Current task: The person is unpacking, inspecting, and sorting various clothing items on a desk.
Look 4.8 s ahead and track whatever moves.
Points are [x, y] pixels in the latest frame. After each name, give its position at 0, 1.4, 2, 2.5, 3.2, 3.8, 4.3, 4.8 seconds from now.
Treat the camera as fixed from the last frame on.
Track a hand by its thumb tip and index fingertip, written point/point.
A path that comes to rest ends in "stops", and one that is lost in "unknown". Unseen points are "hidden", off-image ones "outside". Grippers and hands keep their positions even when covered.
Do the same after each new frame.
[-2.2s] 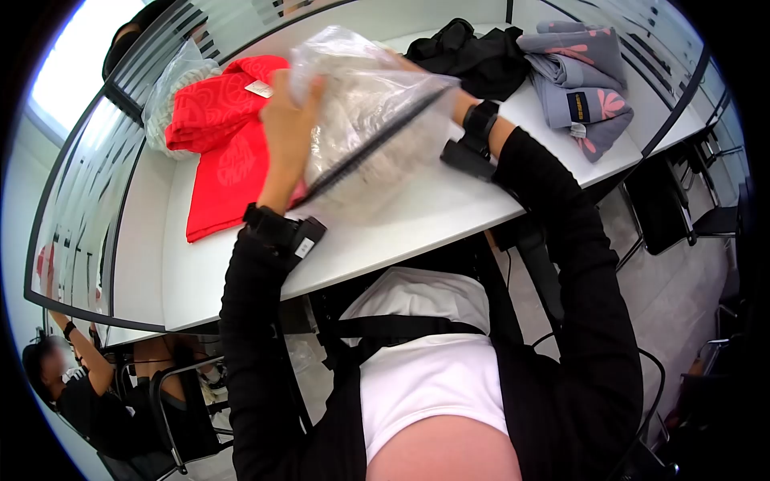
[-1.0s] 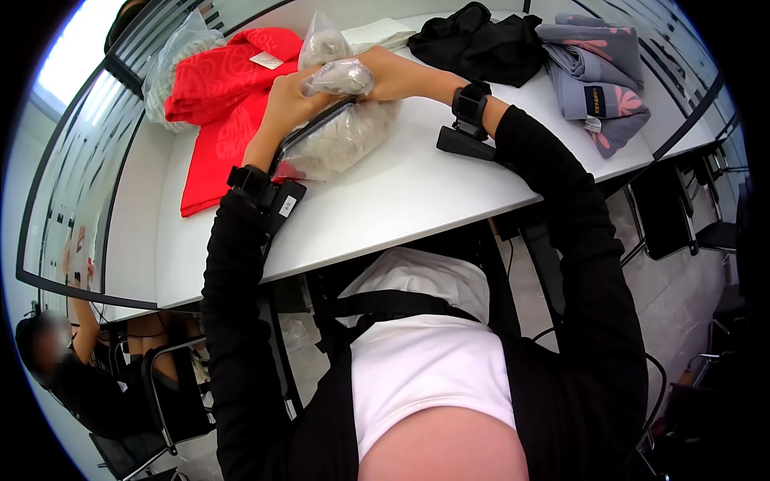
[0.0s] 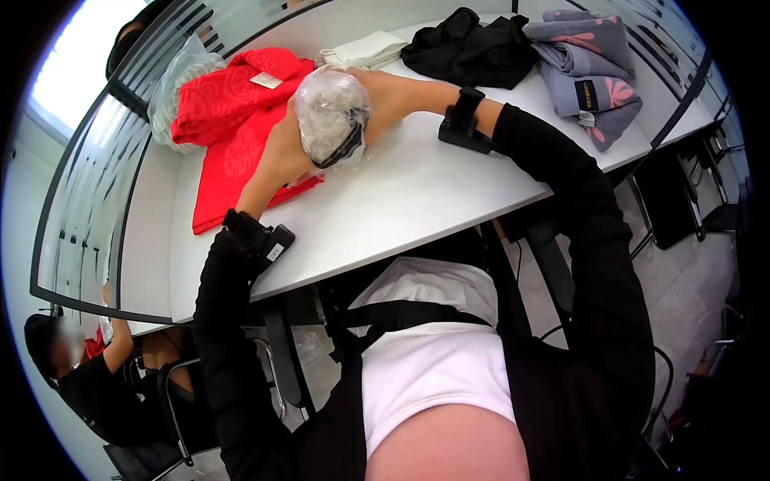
clear plastic zip bag: [331, 117] [351, 116] [339, 106] [334, 92] [315, 93] [307, 103] [329, 105] [337, 105]
beige faux fur scarf: [330, 118] [351, 125] [342, 108] [345, 94] [327, 88] [318, 110] [333, 110] [342, 105]
left hand: [332, 146]/[311, 90] [357, 90]/[339, 81] [278, 173]/[273, 136] [297, 174]/[290, 164] [268, 171]/[260, 169] [239, 152]/[231, 153] [283, 161]/[269, 141] [308, 179]/[291, 174]
right hand: [371, 143]/[320, 83] [373, 124]/[336, 75] [374, 64]/[360, 42] [306, 174]/[312, 156] [306, 156]/[308, 142] [367, 86]/[374, 73] [411, 108]/[393, 70] [400, 92]/[363, 55]

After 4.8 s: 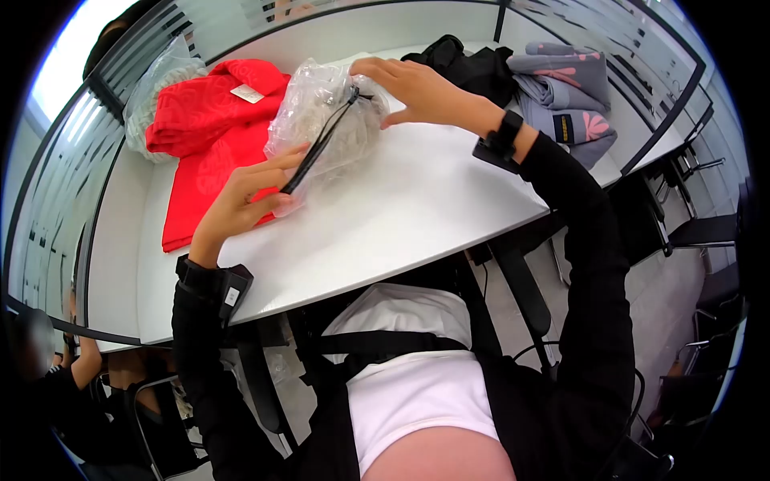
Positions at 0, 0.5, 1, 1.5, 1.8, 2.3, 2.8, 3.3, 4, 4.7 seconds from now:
clear plastic zip bag: [327, 130] [323, 128] [323, 130] [337, 109] [335, 120] [344, 121] [347, 119] [378, 113] [353, 117] [468, 36]
beige faux fur scarf: [332, 130] [327, 132] [327, 133] [340, 118] [336, 127] [341, 128] [332, 122] [349, 122] [349, 115] [250, 51]
left hand: [293, 205]/[275, 198] [271, 206]/[258, 210] [271, 193]/[290, 179] [250, 163]/[247, 162] [264, 174]/[262, 172] [245, 167]/[238, 168] [278, 184]/[279, 177] [276, 155]/[283, 149] [340, 163]/[341, 113] [177, 97]/[158, 76]
right hand: [386, 119]/[356, 79] [376, 116]/[380, 97] [369, 104]/[370, 98] [406, 59]/[410, 74] [364, 117]/[361, 98] [416, 67]/[424, 59] [382, 155]/[369, 140] [390, 195]/[389, 195] [361, 74]/[355, 93] [519, 28]/[511, 30]

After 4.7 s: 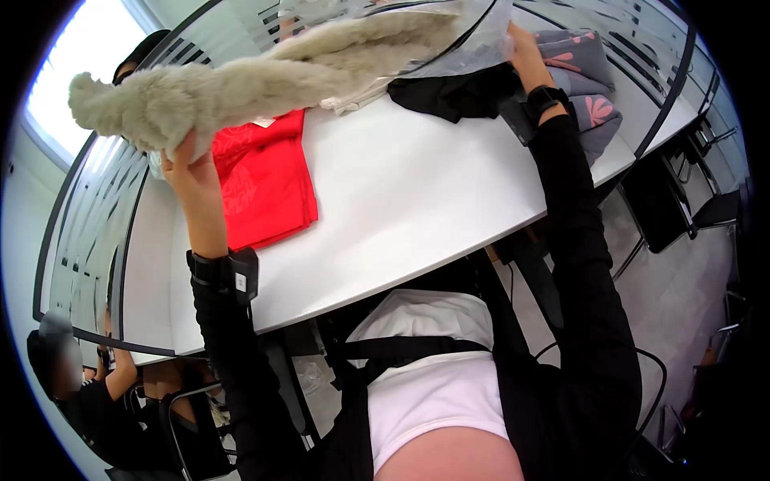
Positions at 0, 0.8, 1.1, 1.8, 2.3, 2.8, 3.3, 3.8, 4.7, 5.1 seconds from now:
clear plastic zip bag: [463, 36] [484, 41] stops
beige faux fur scarf: [247, 87] [279, 128] [327, 153] [346, 143] [328, 139] [334, 141] [342, 141] [347, 150] [353, 149] [354, 161]
left hand: [189, 135]/[169, 116] [229, 149]/[216, 129] [338, 163]/[322, 133] [333, 166]/[323, 149] [348, 161]/[324, 160] [319, 158]/[310, 136] [329, 154]/[316, 147] [302, 147]/[300, 121] [362, 170]/[311, 129] [341, 157]/[313, 137]
right hand: [512, 19]/[505, 23] [394, 68]/[382, 65] [342, 168]/[329, 128] [386, 129]/[369, 101] [363, 160]/[352, 141] [356, 138]/[356, 96] [351, 169]/[331, 122] [353, 158]/[334, 134] [363, 139]/[357, 115] [373, 165]/[365, 162]

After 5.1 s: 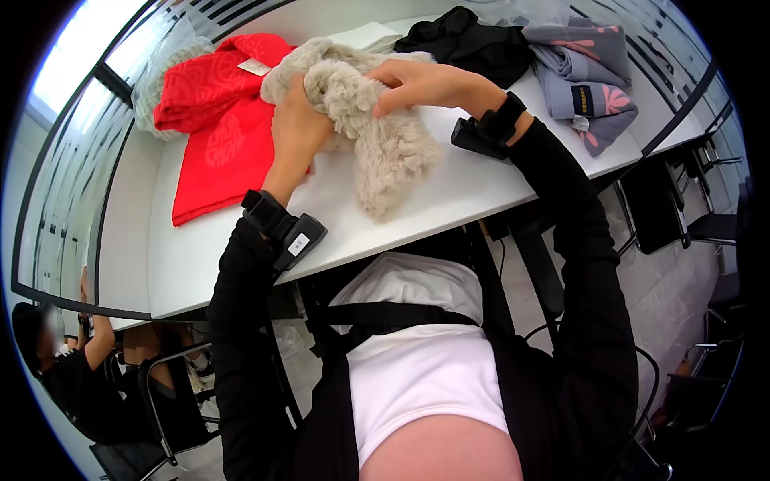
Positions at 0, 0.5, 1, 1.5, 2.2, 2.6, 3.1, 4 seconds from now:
beige faux fur scarf: [355, 111] [317, 102] [350, 117] [360, 111] [371, 128] [378, 119] [365, 118] [316, 105]
left hand: [341, 107]/[312, 83] [288, 96]/[279, 88] [332, 114]/[324, 76] [312, 82]/[283, 69] [344, 130]/[328, 87] [340, 116]/[332, 100] [315, 108]/[311, 73] [304, 102]/[321, 83]
right hand: [378, 115]/[368, 113] [355, 101]/[350, 82] [351, 119]/[332, 67] [358, 100]/[332, 77] [372, 102]/[356, 83] [375, 112]/[351, 82] [367, 110]/[349, 92] [334, 143]/[337, 68]

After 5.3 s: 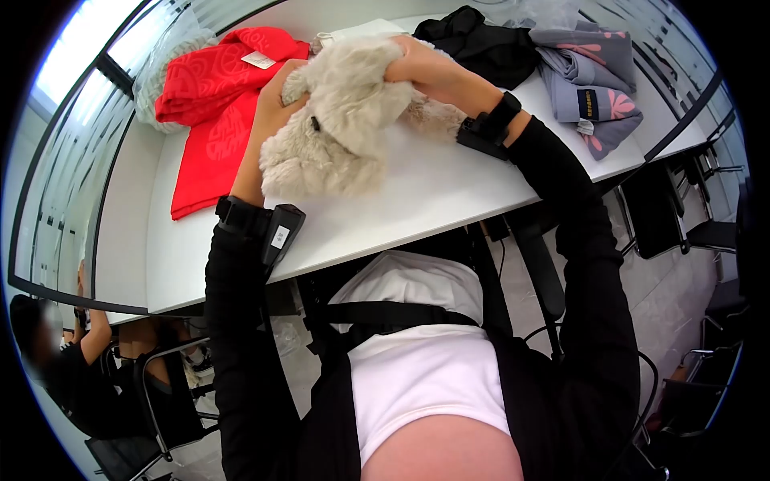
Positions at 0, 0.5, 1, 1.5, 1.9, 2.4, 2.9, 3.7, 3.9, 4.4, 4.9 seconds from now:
beige faux fur scarf: [349, 108] [384, 93] [378, 93] [399, 104] [402, 108] [381, 90] [419, 68] [371, 74] [367, 74] [428, 86] [429, 93]
left hand: [309, 94]/[307, 69] [332, 106]/[347, 73] [319, 92]/[331, 80] [374, 113]/[394, 102] [342, 105]/[354, 96] [321, 119]/[325, 107] [359, 115]/[335, 87] [241, 102]/[247, 85] [257, 94]/[256, 76] [300, 90]/[300, 85] [321, 107]/[317, 84]
right hand: [377, 78]/[350, 67] [365, 76]/[372, 64] [373, 79]/[363, 59] [373, 82]/[380, 72] [370, 86]/[393, 80] [408, 101]/[387, 78] [363, 117]/[345, 102] [405, 81]/[404, 68] [403, 78]/[402, 57] [348, 85]/[323, 65] [352, 113]/[344, 76]

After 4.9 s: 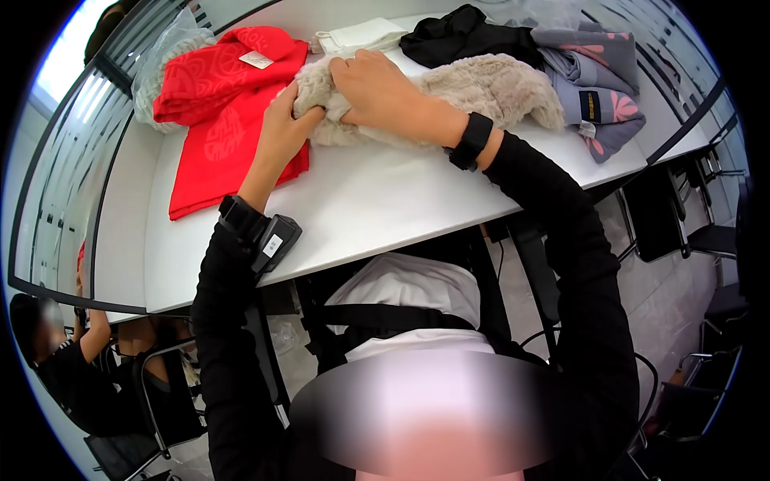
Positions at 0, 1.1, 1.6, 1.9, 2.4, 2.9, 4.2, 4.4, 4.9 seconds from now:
beige faux fur scarf: [427, 94] [378, 104] [374, 102] [411, 97] [376, 111] [357, 101] [267, 115] [275, 109] [232, 128]
crumpled red fringed scarf: hidden hidden hidden hidden hidden hidden [429, 55] [429, 58] [397, 78]
left hand: [317, 108]/[314, 85] [290, 96]/[305, 70] [287, 98]/[300, 80] [307, 92]/[322, 85] [295, 88]/[305, 77] [255, 87]/[269, 71] [164, 122]/[141, 135] [193, 95]/[177, 90] [370, 88]/[352, 82]
right hand: [349, 115]/[341, 77] [359, 96]/[348, 76] [374, 86]/[354, 69] [338, 117]/[308, 112] [359, 83]/[344, 62] [395, 24]/[404, 45] [430, 74]/[444, 52] [417, 67]/[424, 53] [375, 97]/[368, 78]

